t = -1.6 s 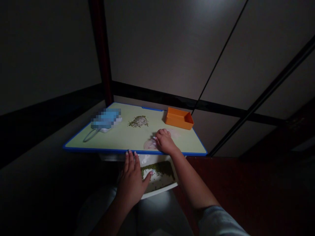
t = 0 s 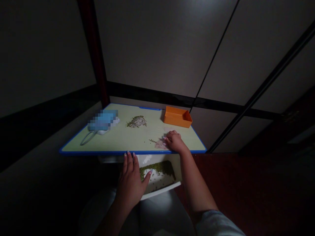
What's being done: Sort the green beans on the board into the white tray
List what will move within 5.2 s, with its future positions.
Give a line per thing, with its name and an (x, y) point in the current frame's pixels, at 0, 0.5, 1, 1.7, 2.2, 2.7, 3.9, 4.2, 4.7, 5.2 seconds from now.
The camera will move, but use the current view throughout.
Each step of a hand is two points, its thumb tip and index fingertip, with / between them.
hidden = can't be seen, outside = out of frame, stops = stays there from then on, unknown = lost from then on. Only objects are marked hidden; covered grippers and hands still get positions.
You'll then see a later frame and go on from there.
translucent pink scraper: (162, 142) (167, 138) (166, 137) (165, 137) (163, 140) (161, 141) (162, 139) (165, 138) (167, 137) (170, 133)
right hand: (165, 138)/(166, 142) (171, 135)/(172, 137) (172, 133)/(172, 136) (171, 133)/(171, 136) (167, 136)/(168, 138) (164, 137)/(165, 140) (166, 135)/(167, 137) (168, 135)/(170, 137) (171, 135)/(173, 137) (174, 131)/(176, 133)

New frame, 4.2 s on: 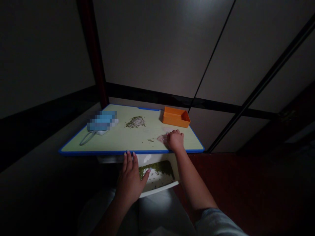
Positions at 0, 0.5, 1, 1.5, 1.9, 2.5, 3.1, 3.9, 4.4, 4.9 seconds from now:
translucent pink scraper: (164, 138) (166, 137) (169, 133) (164, 135) (164, 133) (154, 136) (159, 137) (162, 143) (162, 143) (164, 140)
right hand: (167, 135)/(169, 137) (169, 135)/(171, 137) (173, 131)/(174, 133) (169, 131)/(170, 134) (166, 132)/(169, 133) (157, 133)/(157, 133) (162, 136)/(162, 135) (164, 138)/(164, 140) (165, 138)/(166, 141) (168, 135)/(168, 138)

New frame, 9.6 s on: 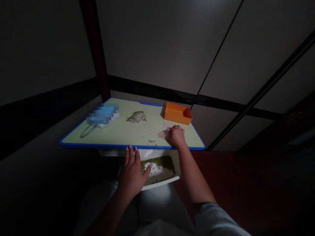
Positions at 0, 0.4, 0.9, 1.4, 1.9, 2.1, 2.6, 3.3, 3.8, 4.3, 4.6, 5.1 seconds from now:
translucent pink scraper: (164, 134) (162, 138) (161, 137) (160, 137) (160, 138) (159, 138) (159, 139) (159, 139) (157, 139) (158, 138) (160, 136) (161, 136)
right hand: (168, 131)/(169, 133) (166, 133)/(166, 136) (165, 133)/(165, 135) (164, 133)/(165, 135) (164, 133)/(164, 136) (163, 133)/(163, 136) (162, 135)/(163, 137) (162, 134)/(163, 136) (161, 135)/(161, 138) (162, 134)/(163, 136) (164, 132)/(165, 135) (165, 131)/(167, 134)

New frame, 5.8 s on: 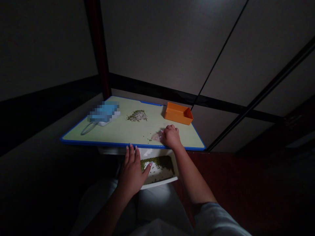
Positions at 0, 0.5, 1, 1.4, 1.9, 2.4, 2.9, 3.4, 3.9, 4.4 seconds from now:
translucent pink scraper: (158, 136) (164, 132) (170, 129) (155, 130) (149, 134) (158, 133) (159, 138) (157, 135) (157, 137) (159, 139)
right hand: (162, 132)/(164, 134) (168, 130)/(170, 132) (173, 126)/(175, 129) (160, 126)/(161, 128) (152, 131)/(154, 130) (162, 129)/(162, 131) (162, 133)/(163, 136) (162, 131)/(162, 134) (162, 133)/(162, 135) (162, 134)/(163, 138)

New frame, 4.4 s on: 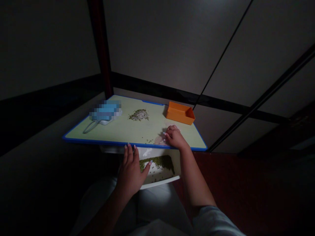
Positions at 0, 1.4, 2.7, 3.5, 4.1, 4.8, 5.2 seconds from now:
translucent pink scraper: (160, 139) (163, 135) (155, 136) (155, 135) (154, 138) stops
small batch of green beans: (149, 141) (149, 141) (148, 140) (146, 141) (145, 141) (141, 140) (141, 140)
right hand: (164, 134)/(165, 137) (167, 132)/(168, 134) (159, 133)/(161, 134) (159, 131)/(160, 133) (158, 132)/(159, 135) stops

